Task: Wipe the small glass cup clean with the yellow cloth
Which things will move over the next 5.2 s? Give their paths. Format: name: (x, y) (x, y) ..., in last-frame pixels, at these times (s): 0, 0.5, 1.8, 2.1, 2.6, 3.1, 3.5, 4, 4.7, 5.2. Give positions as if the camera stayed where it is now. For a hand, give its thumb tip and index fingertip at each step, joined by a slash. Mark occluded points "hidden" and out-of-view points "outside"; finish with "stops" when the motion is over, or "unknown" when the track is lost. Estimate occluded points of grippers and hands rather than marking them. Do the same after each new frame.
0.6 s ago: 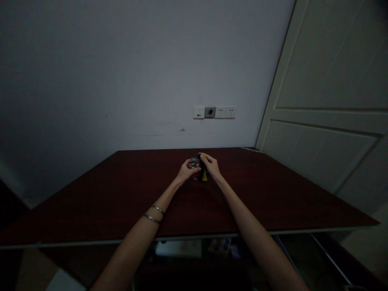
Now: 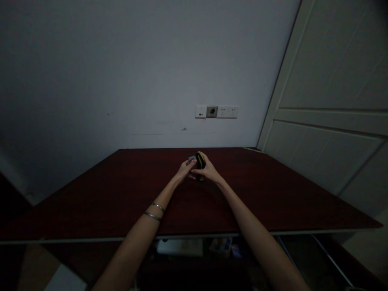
left hand: (196, 161)/(196, 162) (200, 169)/(196, 160) (204, 174)/(199, 160) (204, 174)/(200, 160) (202, 173)/(198, 161) (202, 170)/(196, 162) (202, 169)/(195, 162) (202, 172)/(195, 162) (203, 174)/(198, 160) (198, 165)/(196, 162)
right hand: (193, 171)/(198, 152) (198, 161)/(202, 152) (199, 159)/(197, 156) (198, 162)/(195, 158) (195, 167)/(192, 161) (197, 163)/(195, 159) (201, 157)/(198, 153) (199, 158)/(197, 155) (199, 159)/(197, 156) (203, 163)/(199, 153)

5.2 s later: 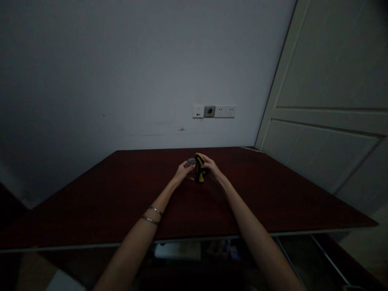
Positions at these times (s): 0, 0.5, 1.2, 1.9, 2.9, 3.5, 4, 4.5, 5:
left hand: (195, 166)/(194, 163) (194, 165)/(194, 165) (199, 173)/(191, 158) (199, 175)/(193, 162) (199, 174)/(193, 159) (200, 176)/(194, 160) (200, 177)/(195, 161) (200, 176)/(195, 161) (200, 172)/(194, 163)
right hand: (201, 165)/(197, 154) (193, 174)/(196, 154) (195, 166)/(197, 157) (198, 159)/(195, 157) (193, 166)/(193, 156) (197, 161)/(196, 156) stops

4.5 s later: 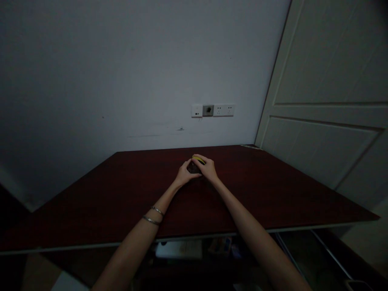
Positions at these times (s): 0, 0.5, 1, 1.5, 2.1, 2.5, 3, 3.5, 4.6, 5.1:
yellow and black cloth: (199, 161) (199, 162) (197, 162) (195, 165) (196, 162) (196, 163) (200, 163) (204, 170) (197, 170) (208, 180)
left hand: (200, 175)/(194, 160) (199, 171)/(193, 162) (199, 172)/(193, 161) (199, 174)/(194, 161) (199, 171)/(193, 161) (200, 174)/(195, 162) (200, 170)/(195, 164) (201, 171)/(197, 164) (194, 164)/(193, 165) (194, 172)/(191, 159)
right hand: (195, 160)/(193, 155) (194, 160)/(193, 155) (192, 165)/(191, 158) (190, 169)/(188, 162) (191, 166)/(190, 159) (192, 166)/(190, 159) (196, 159)/(195, 155) (203, 155)/(201, 153) (192, 176)/(192, 157) (194, 167)/(196, 158)

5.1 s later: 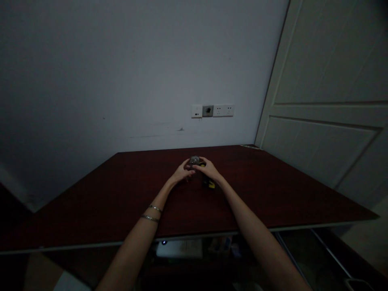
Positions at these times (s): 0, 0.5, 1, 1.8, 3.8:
yellow and black cloth: (208, 179) (207, 181) (210, 167) (194, 161) (199, 162)
right hand: (194, 167)/(196, 158) (193, 167)/(193, 160) (210, 156)/(214, 149) (193, 163)/(189, 156) (195, 159)/(193, 155)

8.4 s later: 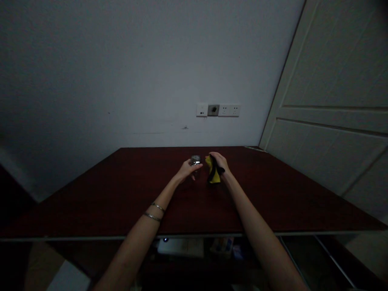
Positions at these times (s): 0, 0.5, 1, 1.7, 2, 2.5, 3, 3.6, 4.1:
yellow and black cloth: (213, 170) (206, 173) (206, 173) (212, 179) (214, 178) (211, 164) (204, 159) (202, 159) (205, 161)
left hand: (202, 165)/(199, 163) (200, 163)/(200, 163) (197, 163)/(200, 165) (202, 173)/(199, 160) (202, 172)/(198, 159) (208, 178)/(203, 160) (205, 174)/(197, 156) (203, 174)/(197, 157) (204, 176)/(199, 154)
right hand: (211, 152)/(208, 154) (197, 175)/(197, 155) (197, 175)/(198, 157) (197, 166)/(198, 163) (201, 162)/(200, 159) (208, 152)/(211, 148) (200, 158)/(199, 154) (198, 160)/(197, 155) (201, 159)/(200, 155)

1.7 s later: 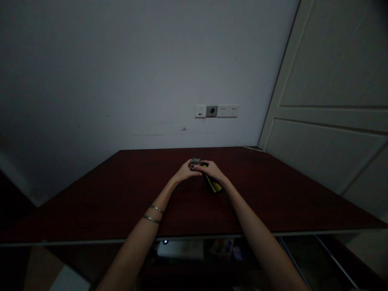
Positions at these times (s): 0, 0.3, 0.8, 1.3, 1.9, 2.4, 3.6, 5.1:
yellow and black cloth: (212, 180) (213, 179) (210, 165) (203, 160) (201, 160) (204, 162) (202, 160) (198, 161)
right hand: (196, 167)/(197, 164) (201, 163)/(199, 160) (207, 153)/(210, 149) (199, 160)/(198, 155) (197, 161)/(197, 156) (200, 160)/(199, 156) (199, 160)/(198, 154) (196, 164)/(194, 159)

